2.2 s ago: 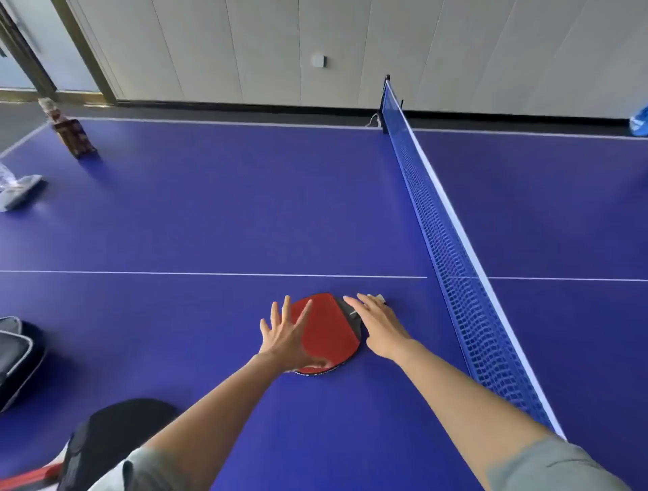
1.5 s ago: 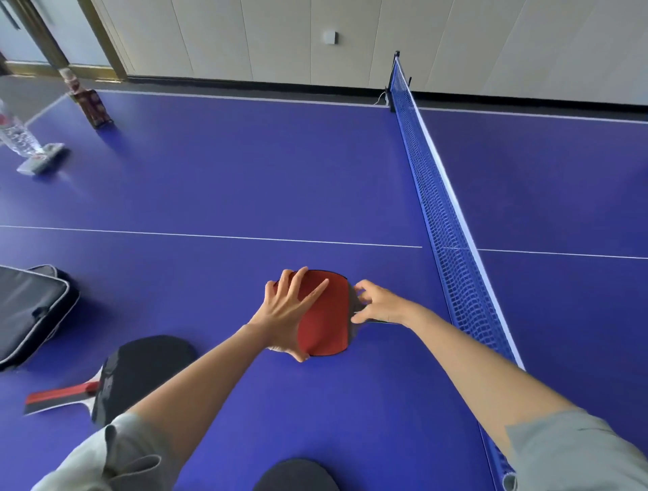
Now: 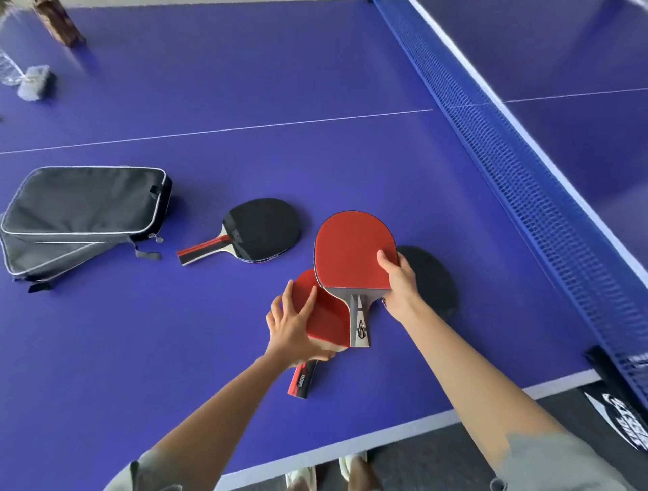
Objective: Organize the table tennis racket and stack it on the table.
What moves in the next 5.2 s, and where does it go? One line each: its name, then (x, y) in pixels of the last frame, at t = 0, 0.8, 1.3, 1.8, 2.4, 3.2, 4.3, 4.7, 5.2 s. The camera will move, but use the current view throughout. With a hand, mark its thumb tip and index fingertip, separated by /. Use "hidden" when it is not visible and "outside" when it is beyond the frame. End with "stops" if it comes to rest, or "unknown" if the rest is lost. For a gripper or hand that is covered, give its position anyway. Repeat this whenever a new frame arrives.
red paddle with grey handle: (355, 265) (329, 279) (327, 285) stops
red paddle with red-striped handle: (317, 322) (326, 287) (329, 289) hidden hidden hidden (323, 302) hidden hidden
black paddle with grey handle: (430, 289) (430, 289) (430, 289) (430, 289) (430, 289) (423, 285) (284, 256) (246, 288) (241, 299)
black paddle with red-striped handle: (250, 234) (250, 234) (250, 234) (250, 234) (250, 234) (250, 234) (235, 282) (227, 315) (245, 305)
left hand: (335, 356)/(315, 285) (297, 271)/(297, 268) (296, 281)/(287, 270) (298, 284)/(282, 278) (339, 283)/(337, 261) (380, 273)/(382, 248) (239, 305)/(218, 277) (193, 312)/(183, 303) (209, 293)/(204, 284)
right hand: (375, 250)/(377, 248) (350, 262)/(362, 251) (348, 276)/(364, 266) (346, 268)/(359, 252) (408, 283)/(436, 262) (431, 250)/(433, 240) (299, 224)/(304, 219) (262, 257)/(267, 252) (259, 266)/(271, 257)

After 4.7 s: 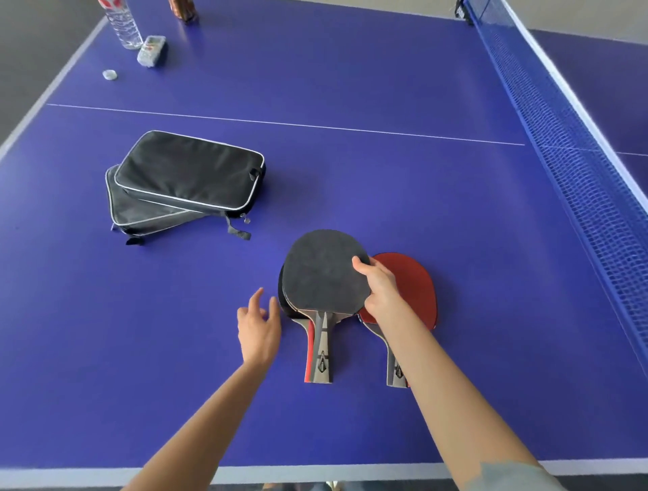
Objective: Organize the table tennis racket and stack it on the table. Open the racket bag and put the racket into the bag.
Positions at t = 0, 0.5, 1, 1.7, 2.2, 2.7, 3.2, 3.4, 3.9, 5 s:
black paddle with grey handle: (325, 286) (316, 295) (319, 293) (317, 294) (317, 294) (320, 295) (319, 305) (323, 305) stops
black paddle with red-striped handle: (302, 309) (318, 303) hidden hidden hidden hidden (323, 311) (327, 311) stops
left hand: (273, 298)/(261, 286) (289, 283)/(283, 273) (292, 283)/(280, 275) (382, 338)/(375, 286) (407, 334)/(380, 286) (307, 281)/(279, 258) (303, 299)/(276, 278) (310, 305)/(280, 284) (259, 281)/(239, 260) (140, 194)/(145, 170)
right hand: (348, 260)/(351, 255) (339, 267)/(350, 261) (342, 270)/(351, 257) (412, 291)/(432, 271) (422, 286)/(435, 265) (325, 283)/(340, 259) (326, 292)/(336, 265) (326, 291)/(335, 264) (299, 272)/(300, 246) (229, 209)/(243, 195)

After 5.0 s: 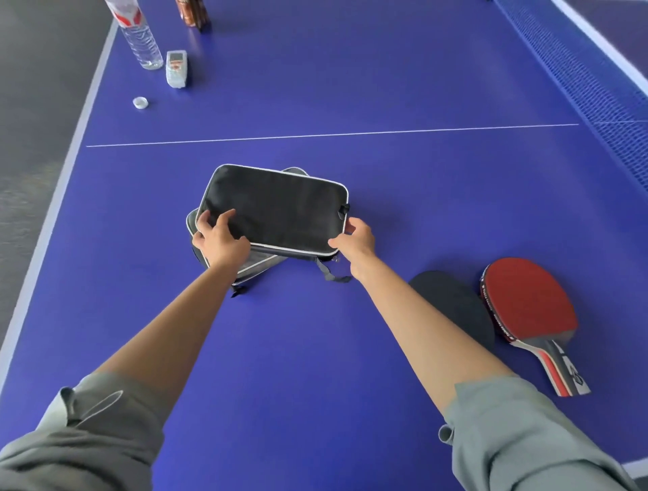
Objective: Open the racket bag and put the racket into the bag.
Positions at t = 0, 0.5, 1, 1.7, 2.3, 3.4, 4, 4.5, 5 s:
black racket bag with white piping: (273, 211) (310, 273) (318, 312) (309, 317) (283, 341) (289, 367) (295, 381) (252, 407) (247, 418)
left hand: (236, 240)/(232, 212) (289, 300)/(252, 278) (328, 364)/(283, 341) (320, 373)/(278, 343) (348, 403)/(331, 357) (330, 430)/(298, 376) (315, 398)/(313, 396) (339, 389)/(325, 362) (346, 408)/(338, 393)
right hand: (334, 242)/(341, 223) (360, 304)/(367, 306) (334, 398)/(342, 380) (337, 394)/(336, 390) (361, 384)/(362, 378) (351, 369)/(349, 370) (350, 383)/(348, 385) (358, 373)/(361, 373) (363, 360)/(365, 362)

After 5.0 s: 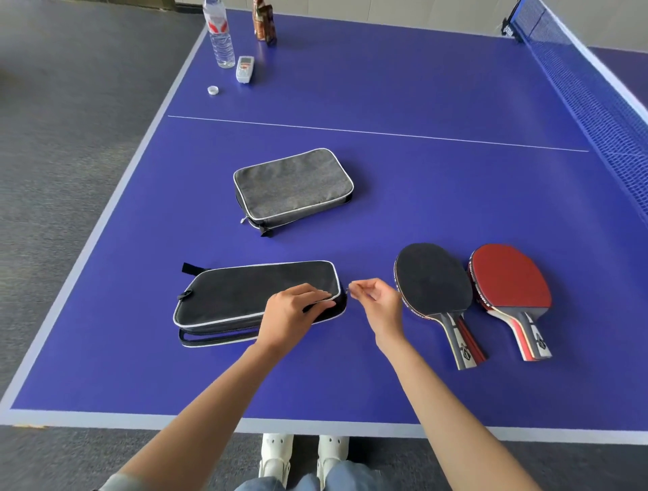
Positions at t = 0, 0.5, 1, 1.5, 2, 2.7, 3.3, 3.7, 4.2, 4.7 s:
black racket bag with white piping: (258, 299) (260, 308) (266, 307) (280, 315) (277, 318) (283, 318) (287, 330) (293, 329) (289, 325) (299, 319)
left hand: (332, 299)/(328, 296) (330, 300)/(328, 299) (322, 240)/(312, 248) (288, 208)/(276, 219) (215, 237)/(209, 239) (265, 300)/(257, 276) (273, 325)/(265, 305) (277, 327)/(276, 303) (290, 334)/(270, 332) (310, 328)/(289, 337)
right hand: (353, 283)/(354, 285) (332, 265)/(335, 267) (345, 319)/(337, 291) (321, 313)/(328, 296) (328, 300)/(330, 277) (323, 302)/(330, 275) (287, 300)/(301, 285) (300, 323)/(309, 304) (310, 305)/(299, 301) (316, 309)/(311, 284)

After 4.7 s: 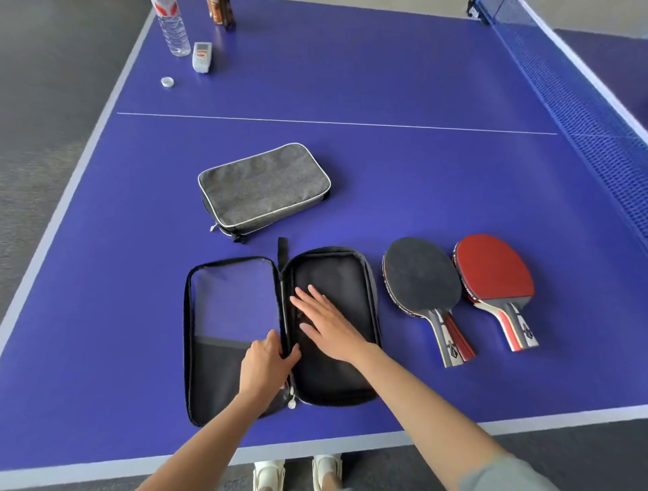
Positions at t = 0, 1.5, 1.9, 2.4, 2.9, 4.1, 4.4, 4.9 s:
black paddle with grey handle: (425, 289) (372, 274) (329, 299) (333, 300) (333, 302) (337, 299) (337, 299) hidden
black paddle with red-striped handle: (427, 294) (362, 280) (323, 305) (328, 307) (328, 309) (330, 308) (330, 308) hidden
black racket bag with white piping: (285, 332) (287, 328) (282, 330) (282, 330) (282, 330) (283, 329) (323, 323) (340, 318)
left hand: (297, 342)/(275, 354) (305, 317)/(296, 295) (302, 304)/(298, 287) (311, 309)/(289, 283) (306, 307)/(287, 283) (185, 296)/(211, 297) (280, 281)/(299, 268) (355, 319)/(356, 294)
right hand: (302, 320)/(295, 293) (365, 308)/(382, 317) (323, 337)/(344, 337) (332, 323)/(369, 323) (346, 319)/(378, 299) (309, 324)/(324, 291) (316, 282)/(294, 303) (375, 306)/(383, 309)

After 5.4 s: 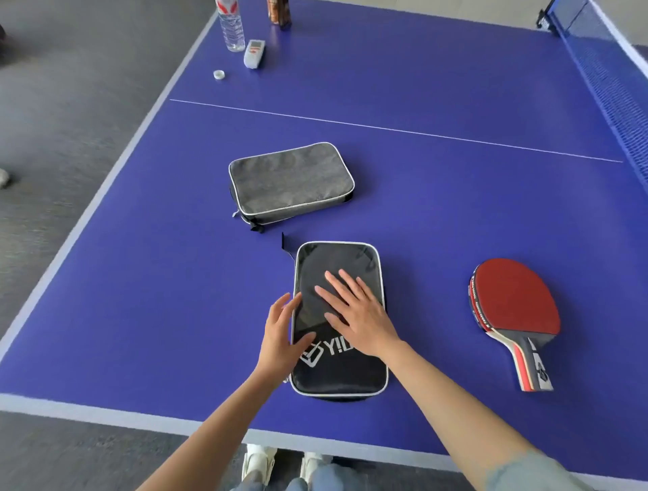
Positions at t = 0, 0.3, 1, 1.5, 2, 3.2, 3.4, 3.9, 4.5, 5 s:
black racket bag with white piping: (339, 319) (340, 319) (350, 328) (343, 321) (332, 320) (328, 307) (319, 299) stops
left hand: (312, 333)/(302, 294) (306, 322)/(308, 277) (253, 353)/(279, 336) (258, 310)/(264, 312) (242, 335)/(240, 341) (236, 328)/(239, 334) (228, 301)/(229, 306) (236, 322)/(230, 334) (264, 339)/(267, 338) (278, 314)/(294, 292)
right hand: (328, 311)/(319, 284) (329, 307)/(333, 279) (325, 337)/(315, 308) (309, 318)/(311, 292) (296, 311)/(304, 285) (262, 328)/(272, 289) (255, 306)/(261, 273) (261, 297)/(266, 268) (287, 327)/(285, 327) (267, 339)/(272, 342)

